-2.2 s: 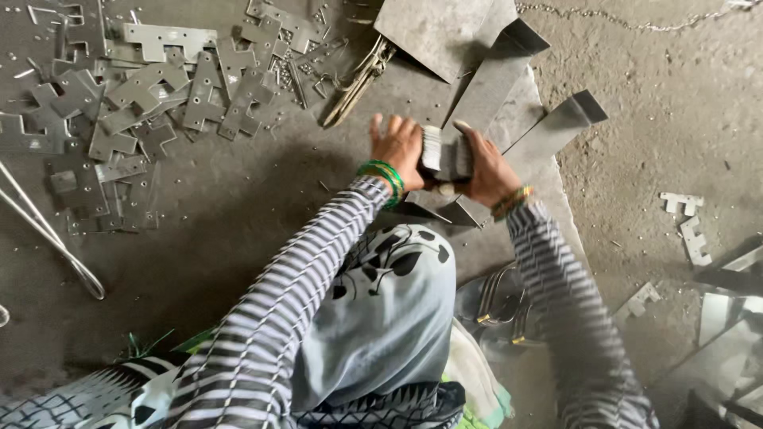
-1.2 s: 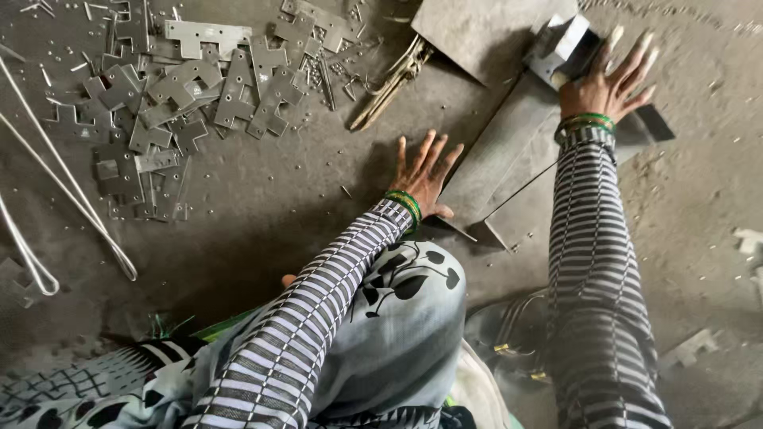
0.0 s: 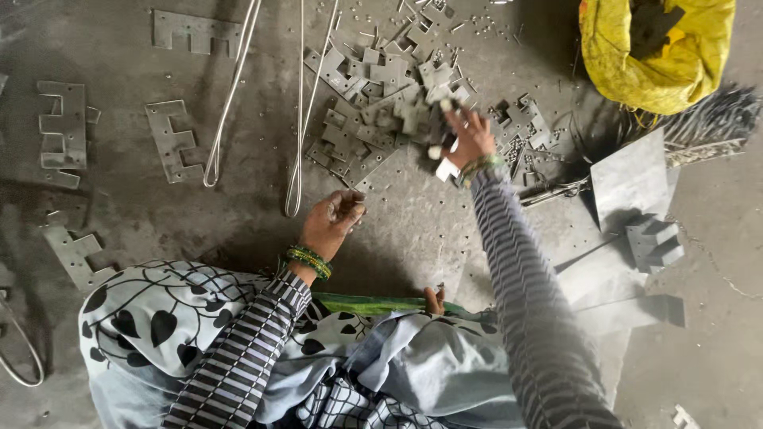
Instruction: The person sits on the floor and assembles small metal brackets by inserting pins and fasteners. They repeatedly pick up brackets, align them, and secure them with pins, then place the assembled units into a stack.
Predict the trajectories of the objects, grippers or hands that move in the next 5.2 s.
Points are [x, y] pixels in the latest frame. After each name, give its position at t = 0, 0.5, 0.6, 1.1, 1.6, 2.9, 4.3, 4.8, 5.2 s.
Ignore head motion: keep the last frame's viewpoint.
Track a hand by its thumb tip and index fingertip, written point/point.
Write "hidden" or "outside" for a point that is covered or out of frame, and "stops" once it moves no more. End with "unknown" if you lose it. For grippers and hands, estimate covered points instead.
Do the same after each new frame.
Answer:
uneven bunch of E-shaped metal plates: hidden hidden hidden hidden hidden [343, 215] [329, 201] [346, 206] [348, 209]
left hand: [361, 207]/[362, 201] [366, 213]/[368, 206] [366, 207]/[367, 202] [367, 201]/[369, 198] [331, 174]/[376, 192] [322, 186]/[362, 195] [342, 186]/[357, 201] [330, 173]/[369, 186] [338, 179]/[372, 195]
right hand: [439, 155]/[450, 112] [528, 136]/[537, 111] [539, 139]/[561, 109] [542, 118]/[540, 117] [474, 166]/[477, 147] [438, 196]/[442, 173] [432, 198]/[441, 178] [429, 178]/[430, 158] [460, 205]/[455, 187]

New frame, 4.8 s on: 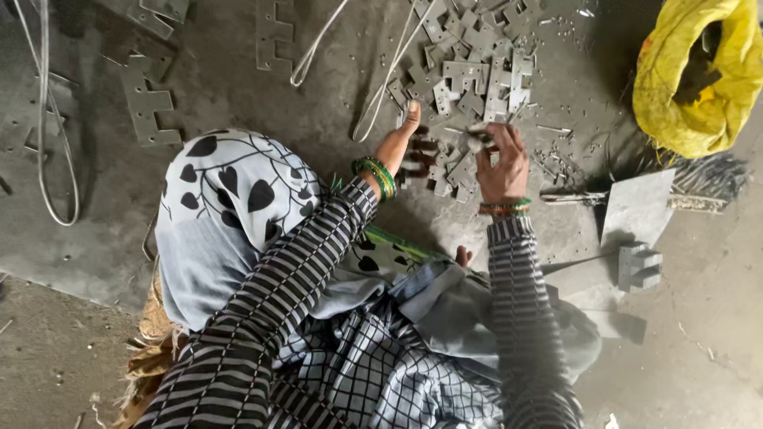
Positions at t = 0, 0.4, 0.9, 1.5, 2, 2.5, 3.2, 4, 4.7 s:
uneven bunch of E-shaped metal plates: [407, 145] [409, 148] [413, 147] [414, 145] [404, 142] [390, 140] [393, 132] [406, 114] [407, 110]
left hand: [411, 107]/[429, 135] [416, 115]/[430, 144] [410, 112]/[435, 145] [406, 100]/[435, 133] [404, 100]/[409, 105] [406, 115]/[399, 135] [401, 92]/[396, 122] [393, 90]/[419, 100] [401, 85]/[429, 105]
right hand: [482, 145]/[490, 127] [495, 179]/[496, 162] [479, 176]/[477, 151] [460, 190]/[466, 158] [465, 167]/[472, 145] [451, 166]/[452, 152] [480, 147]/[488, 144] [441, 170]/[432, 142] [509, 126]/[527, 96]

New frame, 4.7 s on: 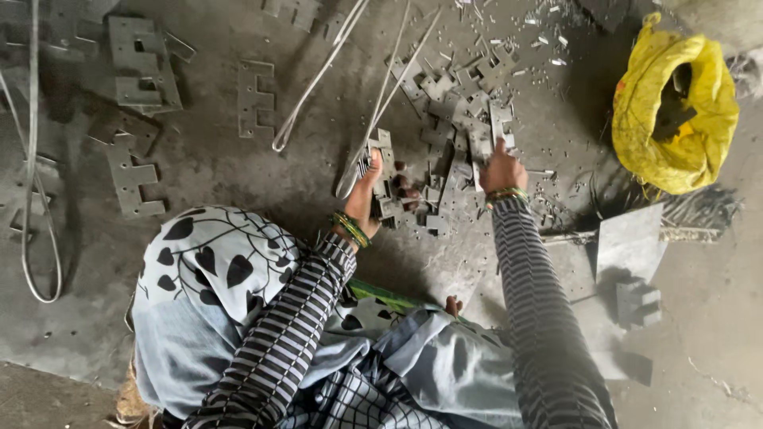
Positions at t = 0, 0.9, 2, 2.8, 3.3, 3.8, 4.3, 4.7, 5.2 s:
uneven bunch of E-shaped metal plates: [380, 175] [381, 179] [383, 182] [395, 204] [380, 187] [384, 185] [387, 183] [404, 200] [385, 179]
left hand: [373, 153]/[403, 167] [375, 156]/[404, 169] [380, 160]/[402, 173] [386, 170]/[426, 202] [382, 152]/[390, 148] [377, 157]/[408, 171] [383, 164]/[407, 174] [388, 172]/[427, 196] [379, 159]/[410, 163]
right hand: [489, 170]/[505, 141] [485, 180]/[504, 163] [481, 195]/[489, 193] [445, 162]/[454, 144] [451, 191]/[467, 185] [456, 218]/[470, 211] [466, 222]/[473, 222] [456, 161]/[466, 143] [436, 214]/[462, 194]

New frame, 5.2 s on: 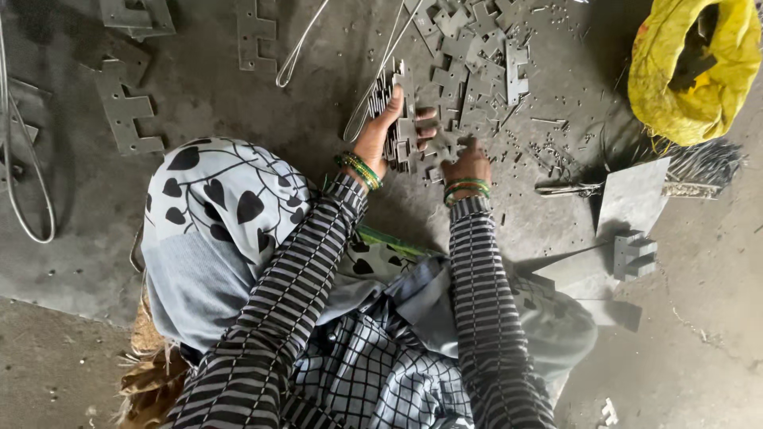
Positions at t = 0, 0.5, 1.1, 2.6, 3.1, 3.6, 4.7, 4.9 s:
uneven bunch of E-shaped metal plates: [397, 119] [392, 122] [396, 119] [396, 115] [397, 104] [406, 88] [401, 95] [403, 100]
large gray E-shaped metal plate: hidden hidden hidden hidden hidden [449, 43] outside outside
left hand: [393, 94]/[423, 104] [390, 95]/[418, 104] [390, 92]/[416, 103] [408, 103]/[419, 112] [401, 82]/[405, 96] [397, 69]/[428, 80] [379, 75]/[416, 86] [386, 79]/[412, 90]
right hand: [440, 169]/[468, 149] [461, 152]/[476, 132] [443, 177]/[471, 153] [441, 128]/[456, 112] [504, 92]/[508, 90] [429, 76]/[458, 73] [431, 27]/outside [418, 57]/[428, 16]

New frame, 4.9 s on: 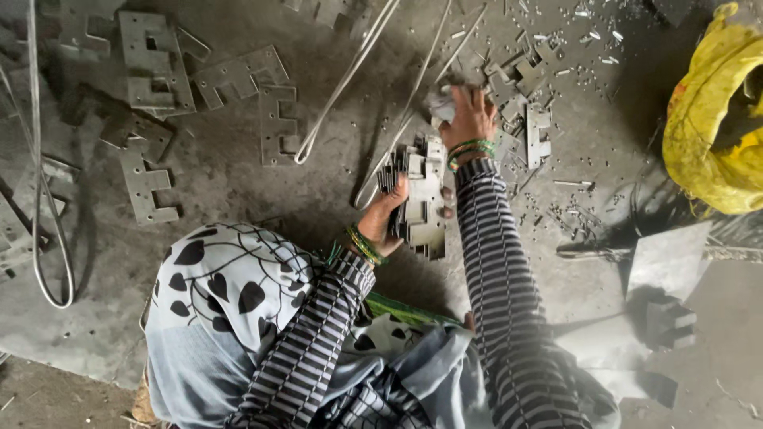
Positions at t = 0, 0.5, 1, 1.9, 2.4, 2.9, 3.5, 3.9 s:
uneven bunch of E-shaped metal plates: [417, 194] [415, 205] [405, 210] [404, 194] [400, 205] [393, 203] [399, 206] [404, 209]
left hand: [399, 176]/[428, 180] [388, 196]/[436, 184] [397, 203]/[421, 186] [404, 192]/[417, 189] [394, 200]/[416, 181] [388, 198]/[407, 176] [395, 201]/[408, 178] [405, 204]/[416, 182]
right hand: [441, 130]/[453, 90] [491, 203]/[491, 186] [469, 214]/[482, 211] [473, 201]/[472, 190] [450, 206]/[461, 204] [480, 239]/[487, 222] [503, 224]/[500, 215] [476, 235]/[492, 217]

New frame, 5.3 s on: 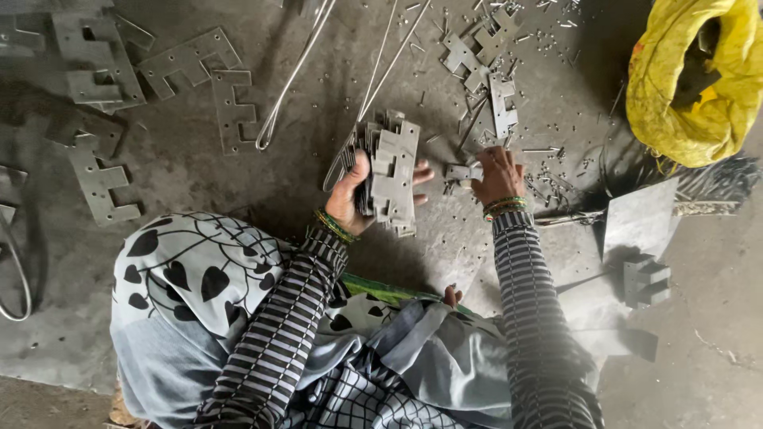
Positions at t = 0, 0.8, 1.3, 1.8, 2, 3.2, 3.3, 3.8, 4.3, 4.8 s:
uneven bunch of E-shaped metal plates: [385, 173] [380, 167] [371, 164] [377, 171] [371, 165] [379, 168] [373, 170] [380, 180] [373, 161] [364, 158]
shiny E-shaped metal plate: [503, 106] [503, 106] [471, 125] [389, 172] hidden hidden hidden hidden hidden hidden
left hand: [359, 159]/[409, 151] [387, 169]/[389, 155] [372, 164]/[374, 157] [368, 174]/[385, 154] [366, 172]/[385, 157] [373, 194]/[378, 171] [354, 181]/[381, 165] [366, 180]/[401, 159] [357, 167]/[380, 153] [340, 154]/[372, 138]
right hand: [476, 185]/[476, 162] [456, 171]/[450, 161] [474, 140]/[484, 137] [461, 173]/[446, 151] [467, 177]/[464, 149] [446, 115]/[462, 82] [439, 149]/[448, 116] [457, 151]/[483, 138] [434, 158]/[432, 145] [431, 193]/[453, 173]

